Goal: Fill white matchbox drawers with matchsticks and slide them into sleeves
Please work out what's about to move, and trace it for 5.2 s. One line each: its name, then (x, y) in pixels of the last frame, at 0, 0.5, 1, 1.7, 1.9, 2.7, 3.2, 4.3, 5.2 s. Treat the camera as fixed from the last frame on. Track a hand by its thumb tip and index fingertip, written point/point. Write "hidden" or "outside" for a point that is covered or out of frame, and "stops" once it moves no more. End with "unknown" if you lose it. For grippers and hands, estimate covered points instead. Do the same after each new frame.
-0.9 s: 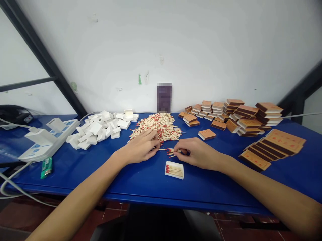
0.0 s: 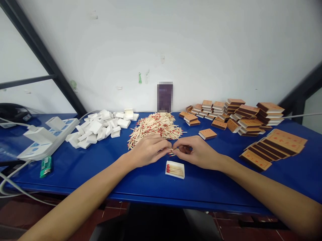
small bunch of red-tipped matchsticks: (172, 151) (173, 153) (174, 152) (174, 149) (172, 149) (173, 150) (171, 149) (179, 156) (172, 166)
left hand: (171, 150)/(169, 151) (165, 151)/(163, 148) (167, 131)/(176, 127) (167, 152)/(170, 153) (167, 153)/(169, 153) (170, 153)/(170, 148) (169, 152)/(168, 150) (168, 150)/(165, 150) (163, 151)/(161, 150)
right hand: (174, 152)/(173, 152) (184, 159)/(186, 161) (175, 155)/(177, 152) (174, 152)/(176, 151) (173, 151)/(175, 151) (174, 151)/(172, 152) (173, 150)/(171, 153) (187, 157)/(183, 161) (172, 169)/(177, 171)

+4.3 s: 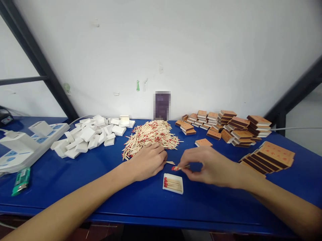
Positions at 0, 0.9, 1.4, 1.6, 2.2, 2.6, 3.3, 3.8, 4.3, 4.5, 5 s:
white matchbox drawer: (173, 183) (173, 183) (173, 183) (173, 183) (170, 180) (171, 180) (170, 177) (170, 177) (171, 179) (172, 180) (178, 188)
small bunch of red-tipped matchsticks: (178, 168) (170, 180) (171, 179) (171, 179) hidden hidden hidden hidden hidden hidden hidden
left hand: (166, 161)/(162, 161) (160, 162)/(158, 160) (161, 163)/(159, 165) (165, 175)/(163, 177) (162, 182)/(162, 175) (162, 182)/(160, 180) (170, 183)/(169, 176) (168, 184)/(169, 175) (168, 183)/(172, 183) (168, 184)/(174, 183) (180, 199)/(180, 180)
right hand: (185, 170)/(182, 174) (170, 183)/(176, 186) (182, 182)/(180, 179) (190, 173)/(191, 171) (178, 184)/(179, 181) (177, 180)/(178, 180) (176, 179)/(176, 178) (178, 175)/(176, 175) (176, 178)/(177, 177) (176, 180)/(180, 176) (181, 147)/(177, 140)

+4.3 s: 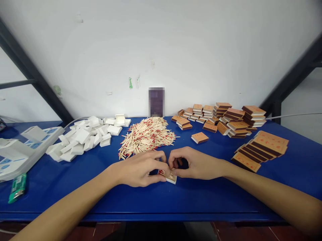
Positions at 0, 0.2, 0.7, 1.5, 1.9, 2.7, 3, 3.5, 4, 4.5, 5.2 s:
white matchbox drawer: (168, 175) (168, 177) (174, 184) (173, 184) (169, 178) stops
small bunch of red-tipped matchsticks: hidden hidden hidden hidden hidden (165, 147) (164, 148) (163, 154) (162, 163) (164, 161) (167, 161)
left hand: (164, 180)/(168, 179) (164, 181)/(170, 179) (176, 195)/(175, 175) (141, 153)/(139, 155) (147, 153)/(143, 156) (165, 151)/(165, 152) (160, 150)/(161, 147) (141, 166)/(141, 160) (140, 164)/(144, 167) (153, 161)/(155, 163) (165, 162)/(162, 161)
right hand: (172, 174)/(173, 172) (172, 176)/(176, 172) (177, 143)/(173, 136) (171, 195)/(161, 177) (168, 162)/(162, 157) (166, 154)/(166, 153) (167, 152)/(167, 155) (167, 159)/(168, 158) (167, 161)/(167, 164) (170, 158)/(174, 161) (169, 161)/(173, 162)

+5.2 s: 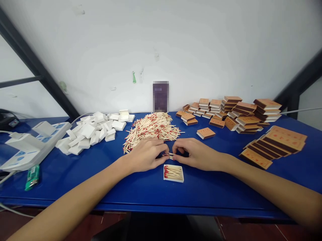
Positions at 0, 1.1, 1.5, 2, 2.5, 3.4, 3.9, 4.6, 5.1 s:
left hand: (169, 156)/(166, 155) (160, 155)/(162, 159) (158, 160)/(169, 161) (158, 155)/(162, 158) (162, 152)/(158, 155) (158, 149)/(156, 151) (160, 153)/(162, 154) (146, 148)/(149, 147) (148, 146)/(148, 146)
right hand: (174, 156)/(177, 157) (173, 153)/(171, 155) (175, 150)/(177, 153) (176, 152)/(176, 155) (172, 154)/(172, 155) (175, 155)/(174, 156) (175, 154)/(174, 155) (176, 159)/(173, 162) (176, 160)/(173, 162)

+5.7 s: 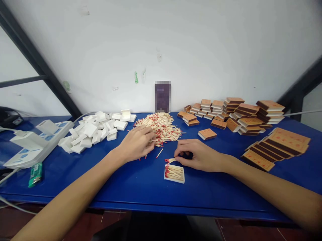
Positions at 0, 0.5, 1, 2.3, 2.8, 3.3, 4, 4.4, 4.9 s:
small bunch of red-tipped matchsticks: (171, 160) (172, 160) (172, 160) (172, 160) (172, 159) (173, 157) (172, 154) (172, 153) (173, 150)
left hand: (155, 141)/(153, 142) (172, 147)/(171, 149) (176, 150)/(172, 145) (162, 156)/(156, 153) (166, 152)/(163, 152) (170, 155)/(172, 158) (169, 154)/(166, 154) (168, 154)/(165, 153) (167, 156)/(166, 151)
right hand: (177, 158)/(176, 161) (173, 148)/(172, 147) (172, 146)/(172, 147) (178, 150)/(177, 152) (173, 155)/(174, 158) (174, 160)/(173, 153) (172, 155)/(174, 157) (172, 154)/(170, 157) (180, 150)/(177, 153)

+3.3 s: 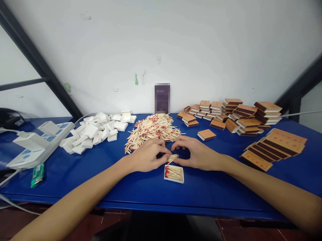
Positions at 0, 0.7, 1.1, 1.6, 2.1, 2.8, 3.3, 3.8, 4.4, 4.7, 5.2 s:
small bunch of red-tipped matchsticks: (173, 158) (171, 154) (171, 154) (173, 150) (173, 173) (172, 173) hidden hidden hidden hidden hidden
left hand: (170, 156)/(171, 159) (169, 155)/(166, 155) (168, 154)/(165, 154) (167, 157)/(166, 151) (163, 156)/(162, 156) (154, 161)/(153, 162) (171, 172)/(169, 165) (167, 178)/(170, 169) (172, 173)/(163, 171) (174, 172)/(168, 168) (172, 179)/(168, 165)
right hand: (174, 161)/(172, 154) (172, 156)/(173, 157) (171, 155)/(170, 158) (179, 151)/(177, 154) (176, 174)/(178, 177) (184, 175)/(185, 176) (187, 174)/(187, 170) (184, 177)/(178, 170) (179, 180)/(181, 170) (181, 182)/(184, 169) (179, 181)/(178, 168)

